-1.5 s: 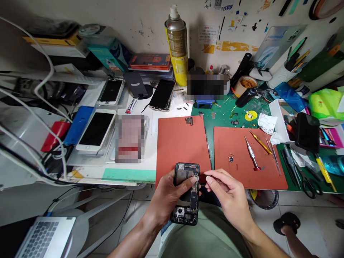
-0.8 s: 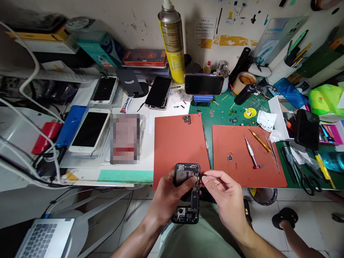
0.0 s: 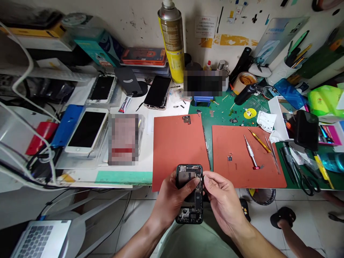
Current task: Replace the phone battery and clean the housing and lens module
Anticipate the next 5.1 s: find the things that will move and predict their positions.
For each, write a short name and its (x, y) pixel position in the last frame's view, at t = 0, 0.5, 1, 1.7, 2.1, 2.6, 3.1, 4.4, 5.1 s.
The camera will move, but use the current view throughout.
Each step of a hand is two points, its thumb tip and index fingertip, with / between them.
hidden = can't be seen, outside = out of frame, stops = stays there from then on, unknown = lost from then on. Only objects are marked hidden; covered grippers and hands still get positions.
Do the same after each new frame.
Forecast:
opened phone housing: (190, 193) (191, 195) (192, 195) (192, 196) (192, 196) (194, 196) (193, 194) (179, 169) (179, 179)
silver screwdriver with red cap: (250, 152) (250, 152) (250, 152) (250, 152) (250, 152) (250, 152) (250, 152) (264, 161) (245, 143)
left hand: (200, 179)/(198, 177) (201, 178)/(197, 178) (201, 177)/(196, 179) (200, 177)/(194, 181) (201, 178)/(196, 179) (203, 179)/(195, 180) (206, 179)/(201, 176) (193, 153)/(190, 155) (190, 160)/(190, 164)
right hand: (205, 176)/(199, 172) (206, 175)/(195, 178) (208, 175)/(197, 180) (205, 178)/(198, 175) (208, 177)/(199, 181) (207, 176)/(199, 181) (207, 176)/(198, 171) (265, 165)/(273, 160) (250, 150)/(252, 150)

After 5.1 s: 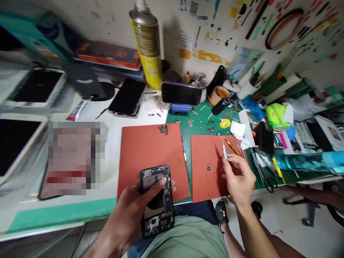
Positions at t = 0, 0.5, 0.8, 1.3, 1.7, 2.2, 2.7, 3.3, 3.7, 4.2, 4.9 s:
opened phone housing: (156, 201) (163, 199) (162, 199) (164, 200) (164, 200) (166, 199) (166, 197) (168, 193) (171, 191) stops
gold screwdriver: (232, 148) (232, 148) (235, 146) (232, 192) (211, 197) (197, 196) (196, 193) (192, 190) (195, 186) (193, 190) (191, 188)
left hand: (170, 177)/(170, 180) (174, 178)/(174, 179) (173, 175)/(175, 178) (174, 179)/(176, 184) (174, 180)/(178, 184) (175, 179)/(178, 183) (176, 178)/(179, 181) stops
right hand: (230, 161)/(231, 161) (238, 154)/(236, 151) (240, 151)/(242, 151) (224, 194)/(229, 194) (209, 194)/(218, 189) (194, 195)/(199, 202) (191, 195)/(198, 201) (188, 187)/(190, 189) (193, 187)/(193, 185) (191, 190)/(189, 189) (192, 184)/(188, 184)

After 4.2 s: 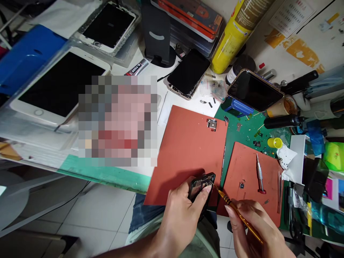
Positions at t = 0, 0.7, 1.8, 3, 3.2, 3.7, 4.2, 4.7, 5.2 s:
opened phone housing: (202, 193) (200, 193) (199, 194) (196, 201) (192, 208) (200, 225) (201, 224) (201, 231) (198, 213)
gold screwdriver: (238, 213) (238, 212) (240, 211) (273, 233) (278, 215) (235, 225) (234, 232) (238, 241) (273, 229)
left hand: (209, 185)/(208, 186) (208, 186)/(208, 183) (207, 186)/(207, 183) (209, 184)/(206, 182) (205, 187)/(196, 184) (214, 198)/(199, 189) (215, 200)/(206, 187) (215, 202)/(207, 195) (215, 193)/(202, 186)
right hand: (229, 208)/(234, 210) (234, 203)/(238, 206) (232, 200)/(240, 201) (265, 223)/(278, 217) (293, 223)/(289, 211) (222, 195)/(212, 198) (221, 201)/(209, 197) (220, 217)/(208, 199) (284, 223)/(264, 216)

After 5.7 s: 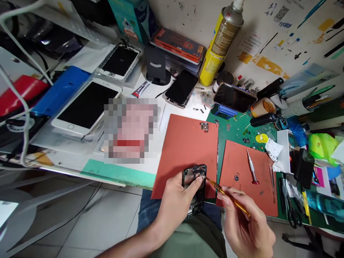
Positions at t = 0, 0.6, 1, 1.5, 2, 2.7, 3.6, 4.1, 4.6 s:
gold screwdriver: (228, 196) (225, 197) (222, 197) (221, 198) (218, 192) (219, 193) (221, 192) (293, 196) (277, 174)
left hand: (204, 176)/(203, 177) (202, 176)/(204, 176) (202, 177)/(204, 176) (202, 176)/(204, 176) (201, 176)/(203, 177) (201, 176)/(203, 179) (202, 176)/(203, 181) (203, 175)/(196, 170) (206, 175)/(195, 169)
right hand: (226, 195)/(232, 195) (220, 195)/(226, 194) (218, 195)/(221, 194) (217, 193)/(219, 195) (219, 196)/(215, 191) (218, 190)/(214, 187) (219, 185)/(217, 184) (285, 197)/(297, 197) (283, 179)/(276, 174)

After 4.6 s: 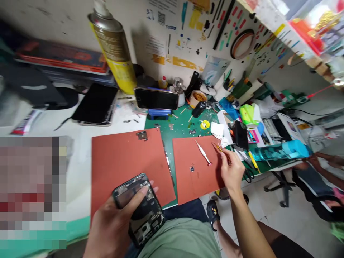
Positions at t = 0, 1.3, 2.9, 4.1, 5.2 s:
opened phone housing: (139, 210) (162, 184) (142, 189) (149, 225) (152, 223)
left hand: (150, 186)/(146, 184) (134, 204)/(143, 191) (132, 199)/(138, 175) (153, 198)/(147, 204) (159, 199)/(155, 199)
right hand: (225, 154)/(222, 151) (176, 177)/(181, 159) (167, 194)/(164, 185) (173, 185)/(170, 182) (166, 191)/(165, 189)

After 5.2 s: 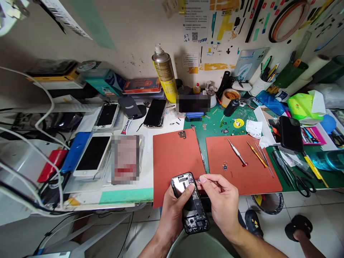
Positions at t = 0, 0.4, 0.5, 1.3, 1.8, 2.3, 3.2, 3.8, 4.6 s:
small black phone part: (198, 181) (213, 172) (207, 175) (206, 173) (206, 173) (199, 177) (197, 178) hidden hidden
left hand: (195, 185)/(192, 185) (193, 181)/(187, 187) (194, 182)/(188, 188) (196, 183)/(193, 186) (192, 181)/(187, 187) (193, 182)/(192, 181) (194, 182)/(194, 180) (191, 180)/(185, 187) (194, 180)/(194, 177)
right hand: (200, 178)/(199, 178) (218, 172)/(215, 170) (212, 174)/(210, 175) (202, 175)/(204, 187) (208, 177)/(206, 170) (203, 176)/(204, 172) (201, 178)/(202, 176) (250, 162)/(250, 162) (200, 180)/(197, 171)

